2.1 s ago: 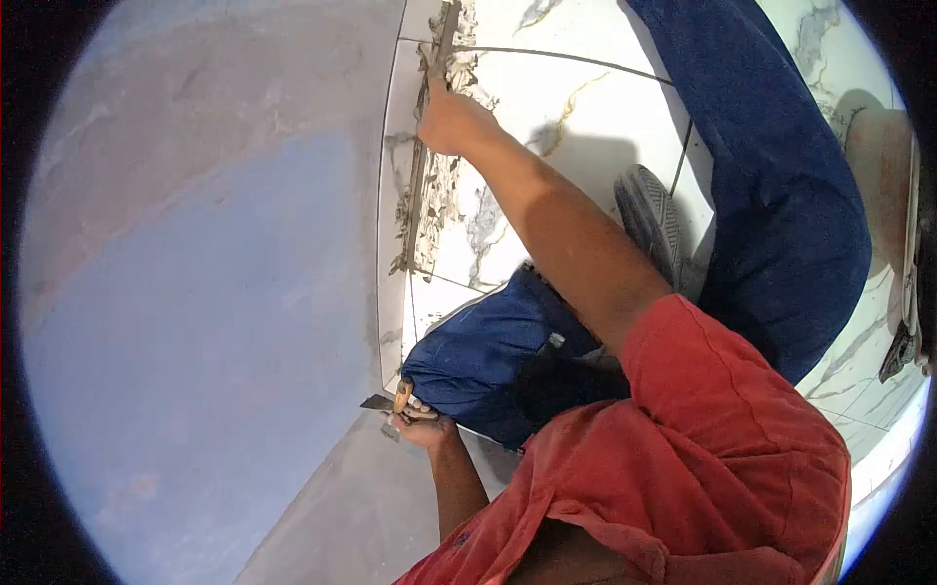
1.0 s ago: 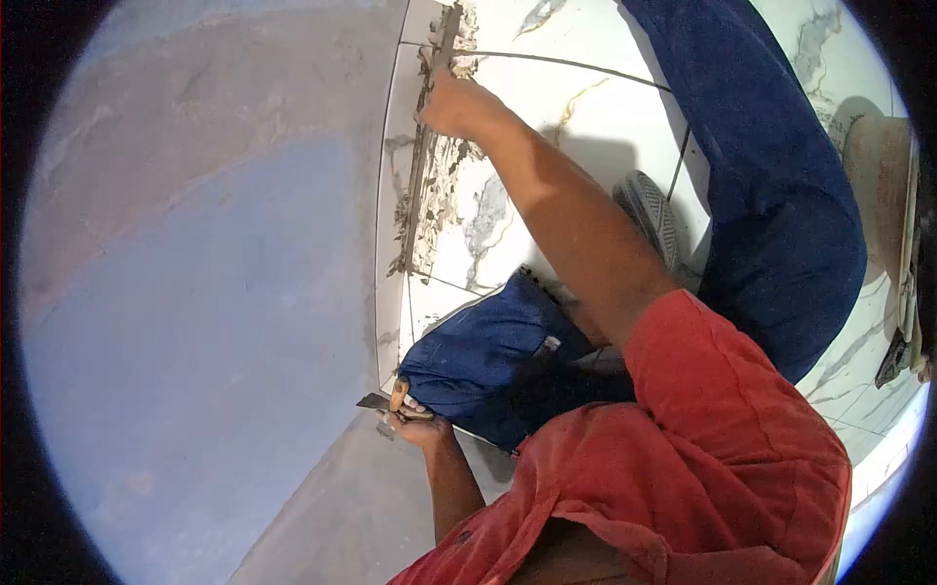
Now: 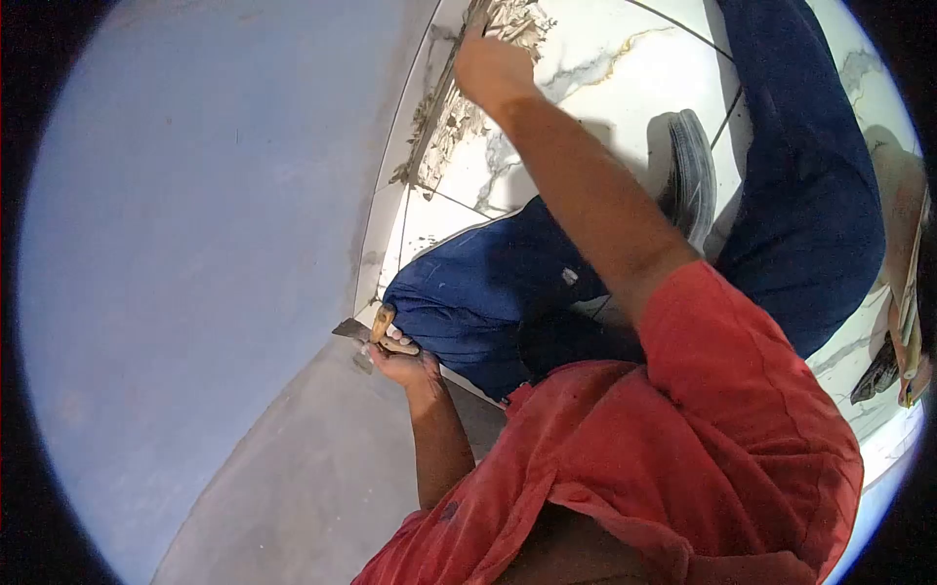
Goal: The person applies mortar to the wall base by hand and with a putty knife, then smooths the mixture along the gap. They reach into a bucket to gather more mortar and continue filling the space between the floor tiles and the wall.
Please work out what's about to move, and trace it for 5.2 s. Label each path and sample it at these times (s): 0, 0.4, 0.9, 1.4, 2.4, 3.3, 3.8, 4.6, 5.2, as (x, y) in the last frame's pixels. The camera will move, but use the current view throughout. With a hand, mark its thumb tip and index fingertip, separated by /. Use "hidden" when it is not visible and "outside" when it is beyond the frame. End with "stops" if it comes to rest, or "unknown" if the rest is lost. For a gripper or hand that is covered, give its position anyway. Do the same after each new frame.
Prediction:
right hand: (474, 56)/(481, 35) (446, 135)/(453, 94) (456, 132)/(459, 101) (458, 113)/(476, 65) (455, 143)/(445, 106) (440, 141)/(444, 104) (423, 147)/(445, 107) (432, 169)/(438, 127) (443, 119)/(463, 85)

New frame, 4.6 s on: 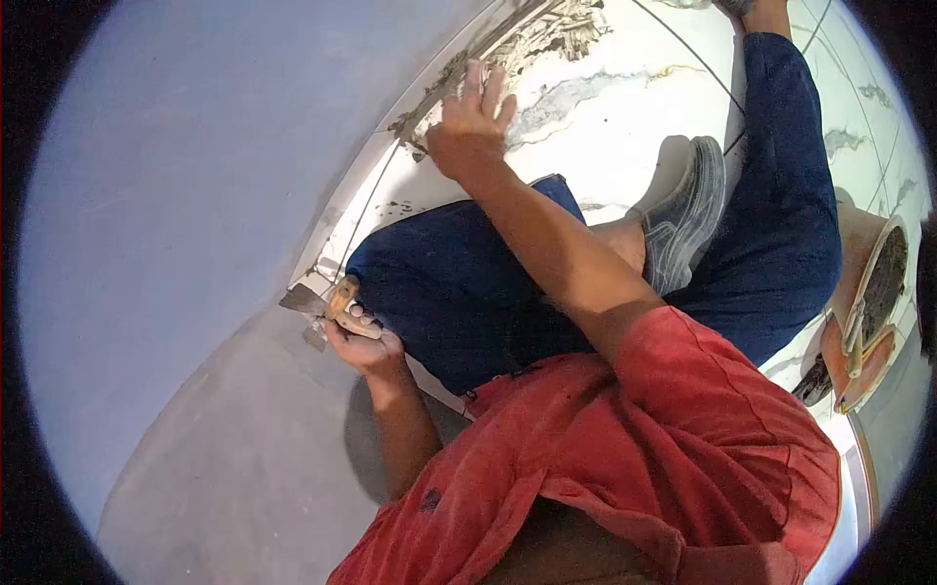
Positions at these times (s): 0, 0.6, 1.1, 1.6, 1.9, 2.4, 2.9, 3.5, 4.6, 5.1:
bunch of wooden-handled putty knives: (334, 310) (332, 311) (334, 313) (332, 310) (338, 327) (333, 343) (330, 332) stops
left hand: (321, 320)/(334, 296) (320, 321)/(334, 296) (321, 323)/(338, 303) (320, 319)/(336, 300) (331, 340)/(342, 314) (325, 355)/(331, 336) (322, 343)/(330, 322) stops
right hand: (438, 126)/(458, 86) (468, 78)/(497, 53) outside (536, 22)/outside outside (462, 79)/(492, 42) (437, 122)/(457, 80) (588, 52)/(602, 23) (408, 141)/(435, 104) (423, 126)/(456, 89)

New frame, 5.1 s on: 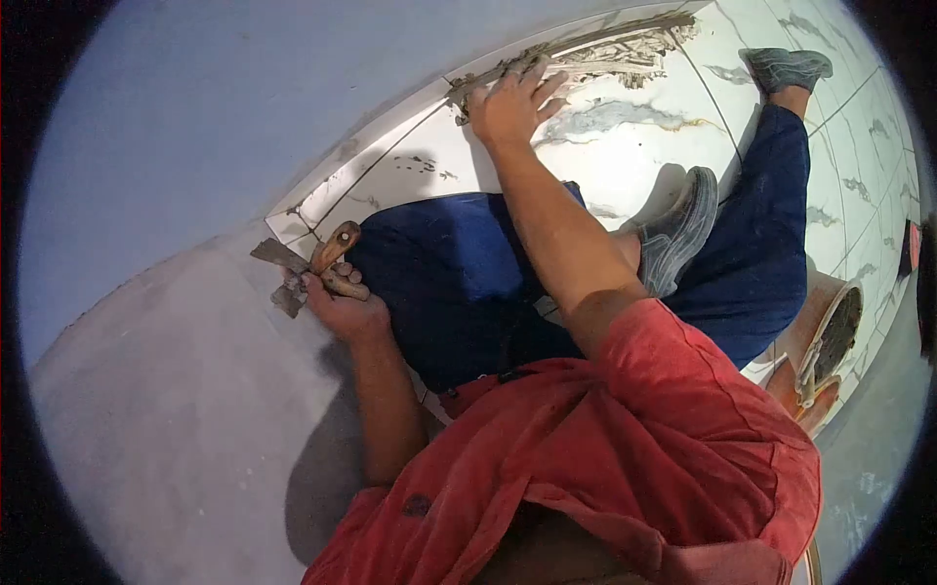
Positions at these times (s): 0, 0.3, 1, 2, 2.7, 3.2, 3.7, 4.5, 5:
right hand: (480, 93)/(519, 74) (427, 134)/(456, 100) (466, 116)/(494, 83) (485, 103)/(524, 73) (447, 126)/(475, 89) (470, 111)/(495, 84) (521, 79)/(549, 61) (664, 23)/(693, 20) (672, 28)/(690, 21)

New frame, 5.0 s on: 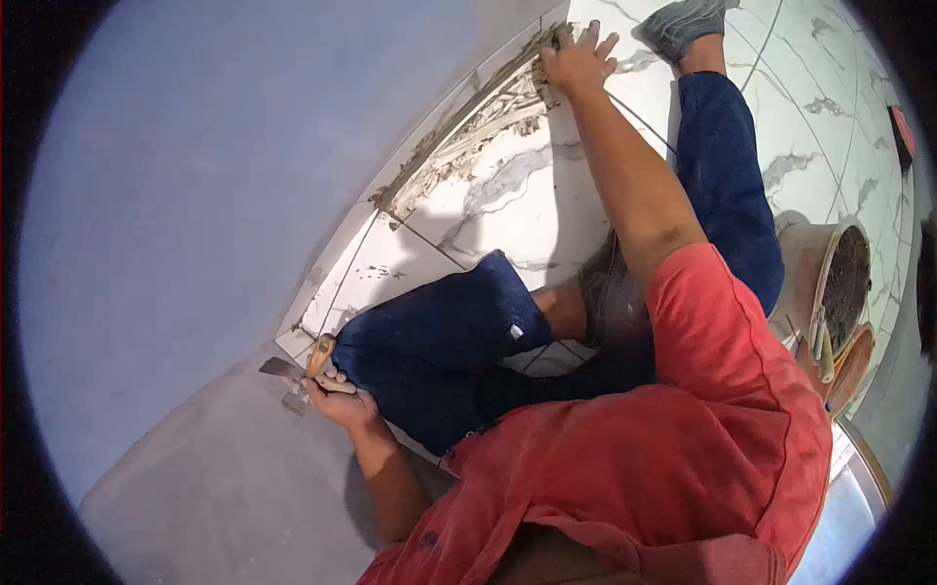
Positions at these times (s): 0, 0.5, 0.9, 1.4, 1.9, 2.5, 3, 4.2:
right hand: (546, 51)/(564, 31) (455, 149)/(462, 114) (457, 132)/(483, 98) (406, 201)/(422, 161) (416, 189)/(440, 148) (393, 211)/(409, 170) (412, 196)/(423, 157) (382, 223)/(404, 185)

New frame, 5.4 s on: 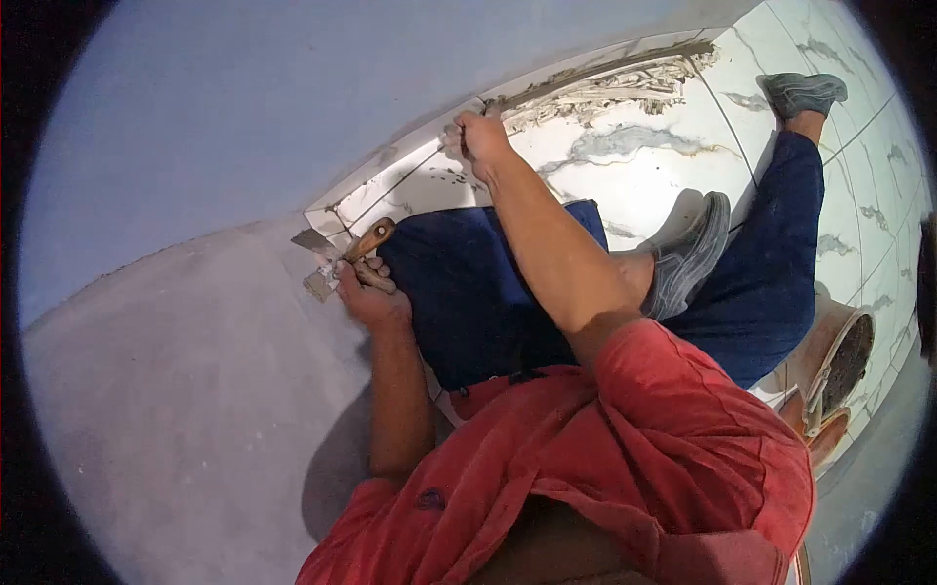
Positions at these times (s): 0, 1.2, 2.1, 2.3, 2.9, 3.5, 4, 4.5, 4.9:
right hand: (456, 119)/(470, 112) (451, 127)/(461, 123) (486, 108)/(514, 96) (584, 90)/(620, 81) (483, 121)/(488, 113) (696, 53)/(714, 49) (612, 77)/(641, 60) (677, 69)/(697, 56) (691, 61)/(711, 53)

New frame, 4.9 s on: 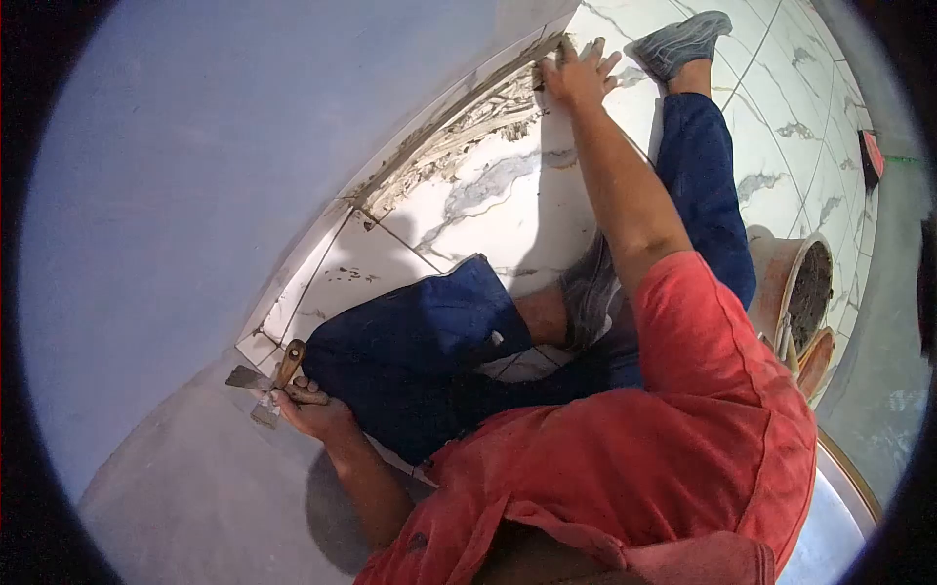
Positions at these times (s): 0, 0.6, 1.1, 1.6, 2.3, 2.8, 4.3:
bunch of wooden-handled putty knives: (278, 385) (279, 385) (280, 388) (278, 390) (279, 387) (278, 390) (418, 316)
left hand: (274, 394)/(283, 376) (276, 395)/(284, 374) (276, 397)/(281, 374) (274, 395)/(284, 383) (274, 394)/(277, 371) (275, 396)/(279, 372) (417, 326)/(397, 283)
right hand: (545, 64)/(565, 44) (534, 72)/(554, 49) (447, 131)/(477, 98) (346, 247)/(361, 202) (356, 243)/(363, 201) (375, 213)/(392, 174) (875, 345)/(860, 324)

